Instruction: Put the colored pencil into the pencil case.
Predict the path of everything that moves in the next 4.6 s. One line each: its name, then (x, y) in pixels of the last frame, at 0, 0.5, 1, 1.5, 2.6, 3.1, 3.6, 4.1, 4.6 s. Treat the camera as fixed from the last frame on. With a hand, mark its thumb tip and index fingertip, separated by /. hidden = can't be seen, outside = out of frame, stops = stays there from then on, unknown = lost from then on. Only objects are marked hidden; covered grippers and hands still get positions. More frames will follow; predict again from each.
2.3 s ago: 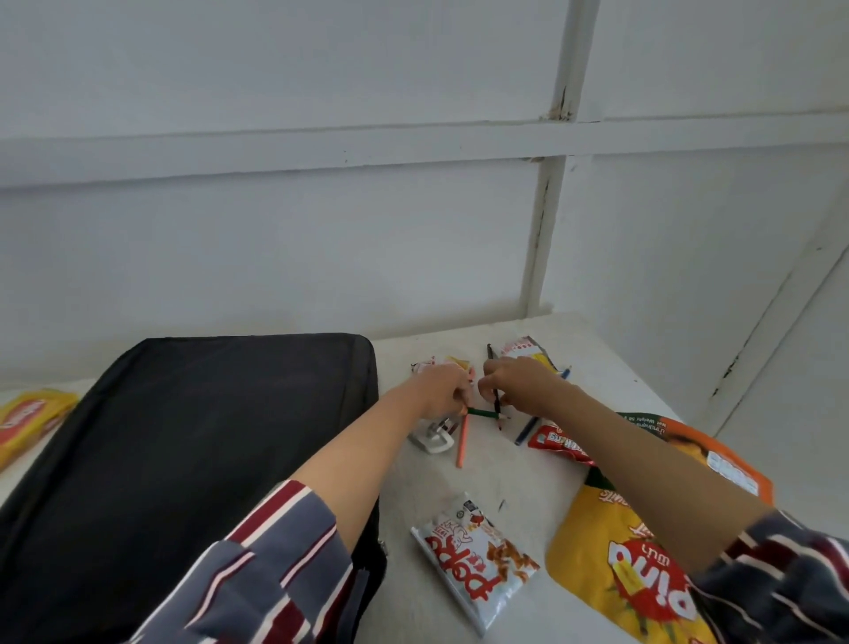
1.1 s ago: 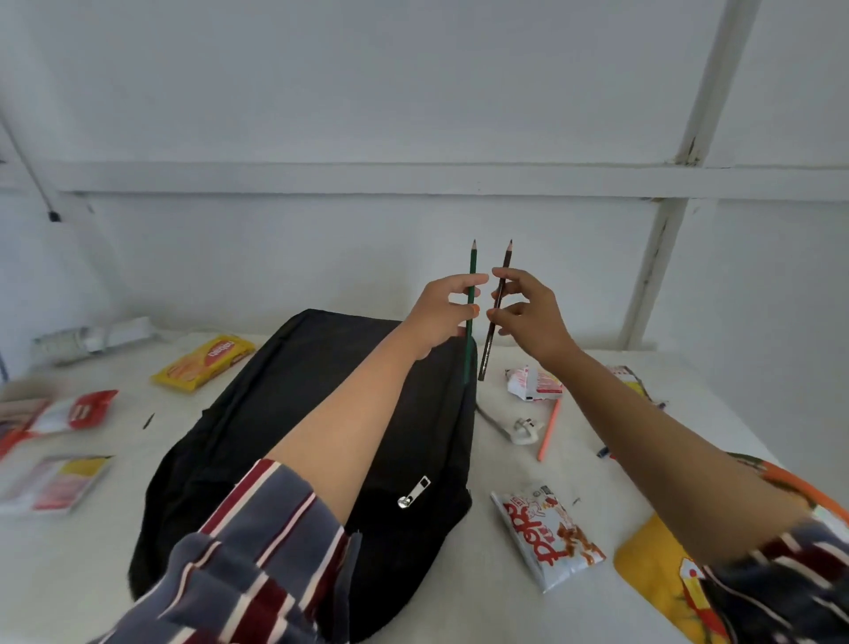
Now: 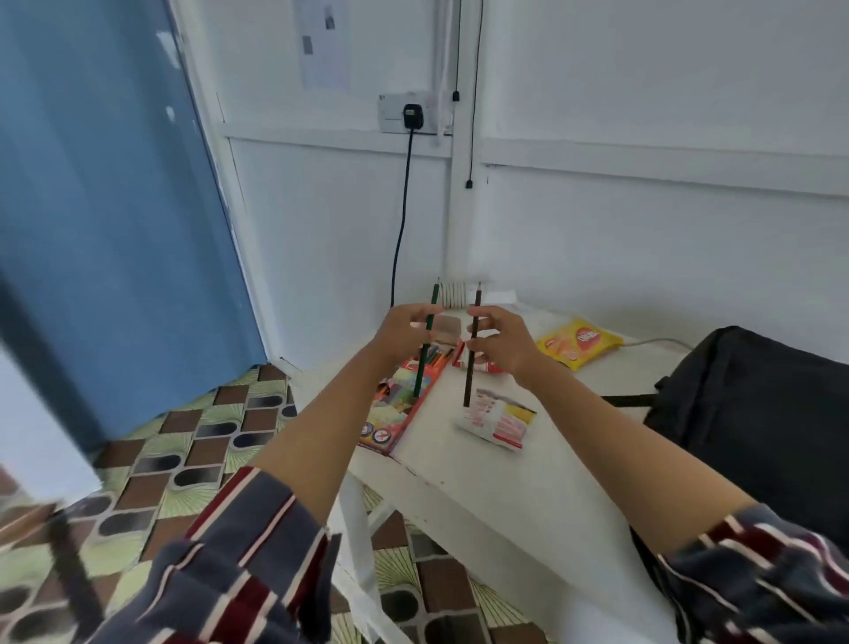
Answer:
green colored pencil: (426, 340) (399, 323) (414, 325) (420, 325) (421, 323) (422, 341) hidden hidden hidden
dark brown colored pencil: (472, 345) (427, 319) (427, 332) hidden hidden hidden hidden hidden hidden
left hand: (433, 338)/(439, 311) (400, 324)/(411, 302) (416, 323)/(432, 304) (420, 324)/(438, 306) (421, 323)/(432, 301) (428, 344)/(435, 329) (414, 335)/(425, 326) (412, 346)/(427, 337) (427, 314)/(435, 319)
right hand: (469, 347)/(467, 316) (423, 323)/(430, 296) (417, 328)/(429, 308) (403, 367)/(425, 327) (399, 367)/(430, 336) (399, 368)/(427, 340) (399, 368)/(428, 342) (399, 367)/(429, 341) (438, 335)/(440, 323)

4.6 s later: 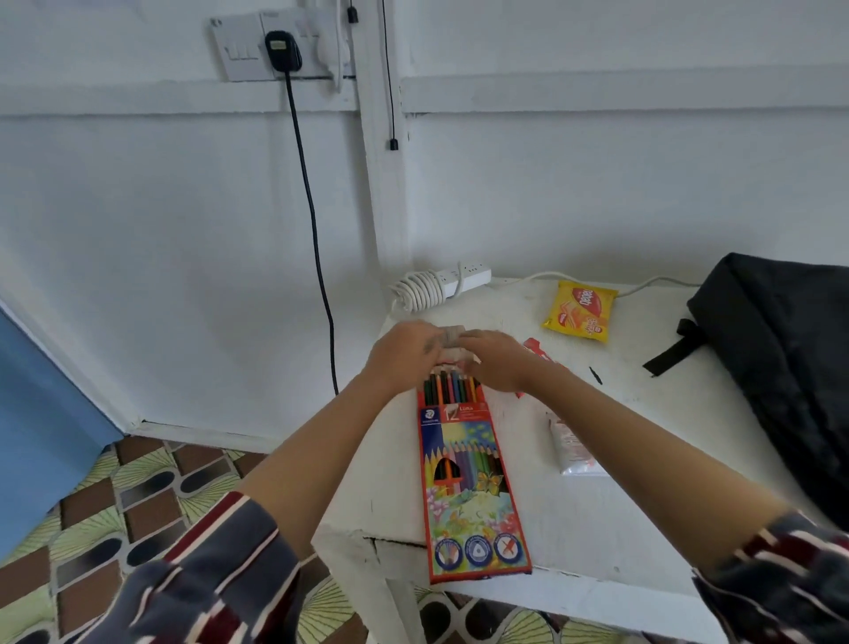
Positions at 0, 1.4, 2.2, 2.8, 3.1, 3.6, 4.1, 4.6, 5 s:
orange colored pencil: hidden outside outside outside outside outside outside (807, 285) (524, 351)
dark blue colored pencil: hidden hidden outside outside outside outside outside (793, 291) (544, 361)
left hand: (439, 339)/(444, 339) outside outside outside outside outside outside (788, 296)/(785, 244) (530, 376)/(517, 332)
right hand: (458, 359)/(445, 340) outside outside outside outside outside outside (800, 302)/(780, 252) (558, 374)/(537, 332)

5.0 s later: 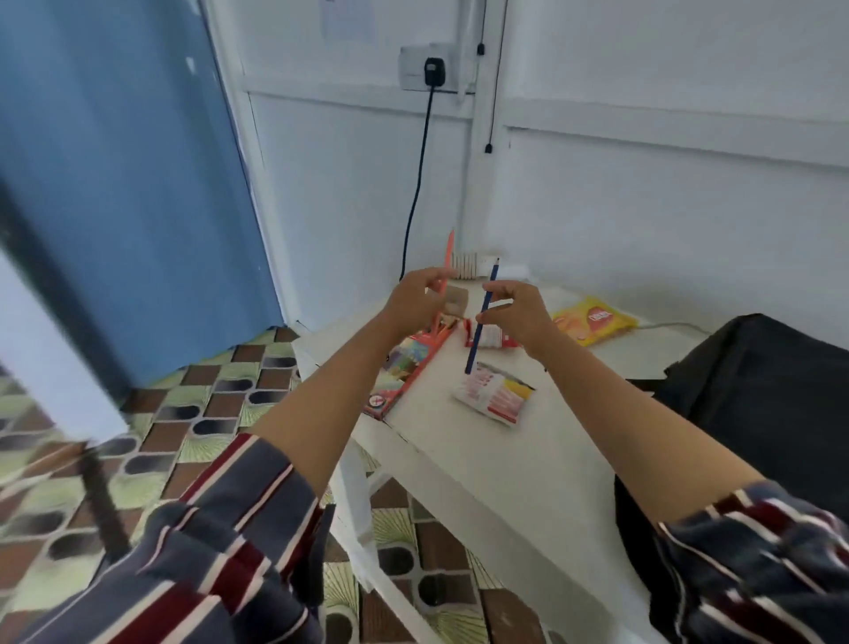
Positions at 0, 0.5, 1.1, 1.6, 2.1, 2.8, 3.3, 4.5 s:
orange colored pencil: (443, 283) (416, 281) (428, 284) (426, 281) (434, 276) (433, 311) (428, 314) (428, 325)
dark blue colored pencil: (483, 316) (452, 292) (446, 316) hidden hidden hidden hidden hidden
left hand: (440, 302)/(453, 274) (412, 288)/(426, 268) (428, 289)/(444, 270) (427, 285)/(442, 264) (434, 280)/(447, 261) (439, 311)/(448, 309) (432, 316)/(442, 309) (430, 330)/(445, 316)
right hand: (478, 322)/(485, 292) (447, 290)/(455, 269) (435, 313)/(448, 299) (412, 342)/(441, 314) (410, 341)/(436, 312) (413, 341)/(446, 295) (413, 341)/(445, 306) (411, 341)/(443, 317)

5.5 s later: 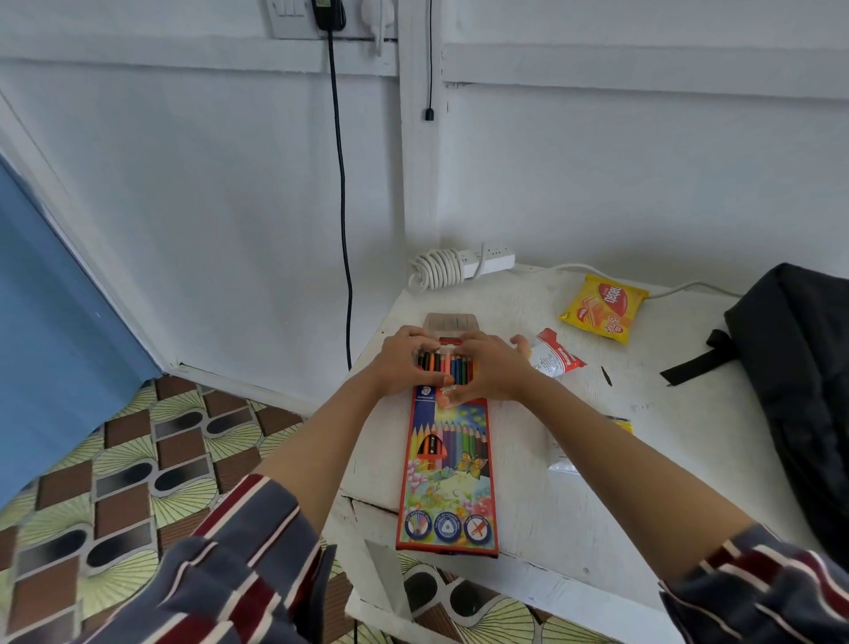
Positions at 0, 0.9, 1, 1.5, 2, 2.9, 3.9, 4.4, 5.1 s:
red illustrated colored pencil box: (447, 454) (447, 454) (447, 454) (447, 454) (447, 454) (446, 450) (406, 407) (408, 400) (398, 378)
left hand: (452, 377)/(443, 346) (443, 385)/(434, 340) (443, 387)/(433, 345) (445, 384)/(445, 347) (444, 385)/(448, 349) (468, 387)/(441, 340) (451, 396)/(428, 336) (450, 397)/(449, 325) (440, 395)/(422, 305)
right hand: (437, 394)/(449, 353) (435, 399)/(442, 350) (435, 399)/(442, 351) (434, 398)/(442, 353) (437, 397)/(458, 358) (465, 350)/(460, 323) (464, 357)/(459, 328) (460, 344)/(467, 334) (456, 344)/(458, 315)

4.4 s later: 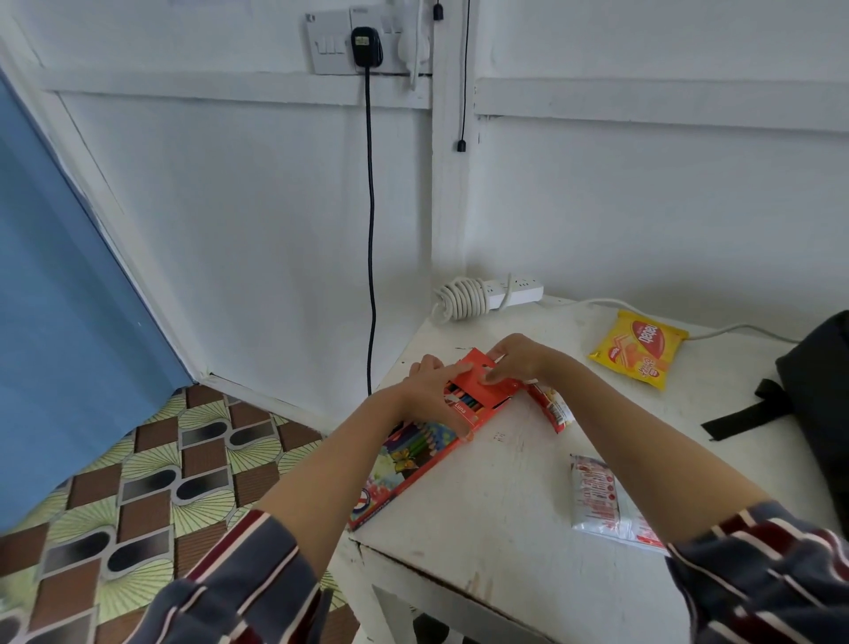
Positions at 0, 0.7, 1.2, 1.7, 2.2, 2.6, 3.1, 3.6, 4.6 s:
red illustrated colored pencil box: (424, 438) (416, 414) (417, 409) (420, 402) (423, 400) (426, 399) (424, 399) (447, 388) (650, 390)
left hand: (469, 436)/(471, 359) (459, 433)/(444, 337) (465, 421)/(446, 332) (460, 417)/(440, 358) (466, 412)/(448, 352) (469, 413)/(451, 352) (471, 410)/(451, 355) (483, 415)/(469, 334) (636, 445)/(644, 328)
right hand: (482, 380)/(490, 368) (478, 379)/(482, 348) (474, 373)/(480, 339) (470, 358)/(475, 332) (470, 355)/(477, 334) (482, 354)/(484, 348) (480, 355)/(482, 349) (490, 366)/(489, 309) (721, 391)/(722, 351)

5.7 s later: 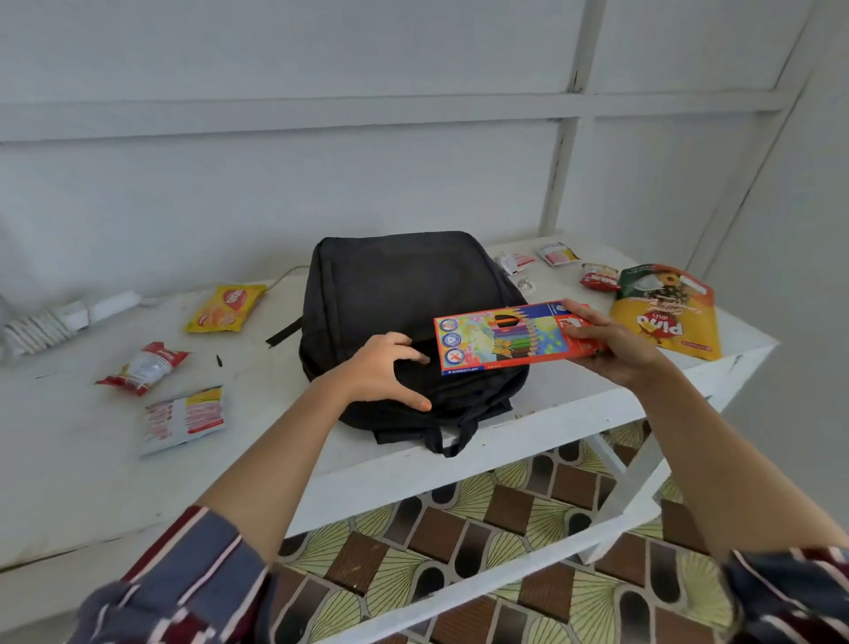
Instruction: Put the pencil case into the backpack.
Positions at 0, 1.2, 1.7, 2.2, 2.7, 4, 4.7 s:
red illustrated colored pencil box: (515, 337) (520, 348) (497, 358) (486, 335) (473, 303) (457, 292) (462, 286)
left hand: (427, 406)/(427, 358) (391, 347)/(427, 323) (380, 295)/(405, 324) (391, 324)/(414, 287) (399, 269)/(415, 233) (405, 267)/(416, 234) (406, 267)/(415, 236)
right hand: (562, 329)/(557, 304) (580, 338)/(566, 312) (548, 347)/(537, 323) (529, 328)/(526, 308) (515, 306)/(527, 293) (452, 326)/(457, 294) (440, 315)/(456, 288)

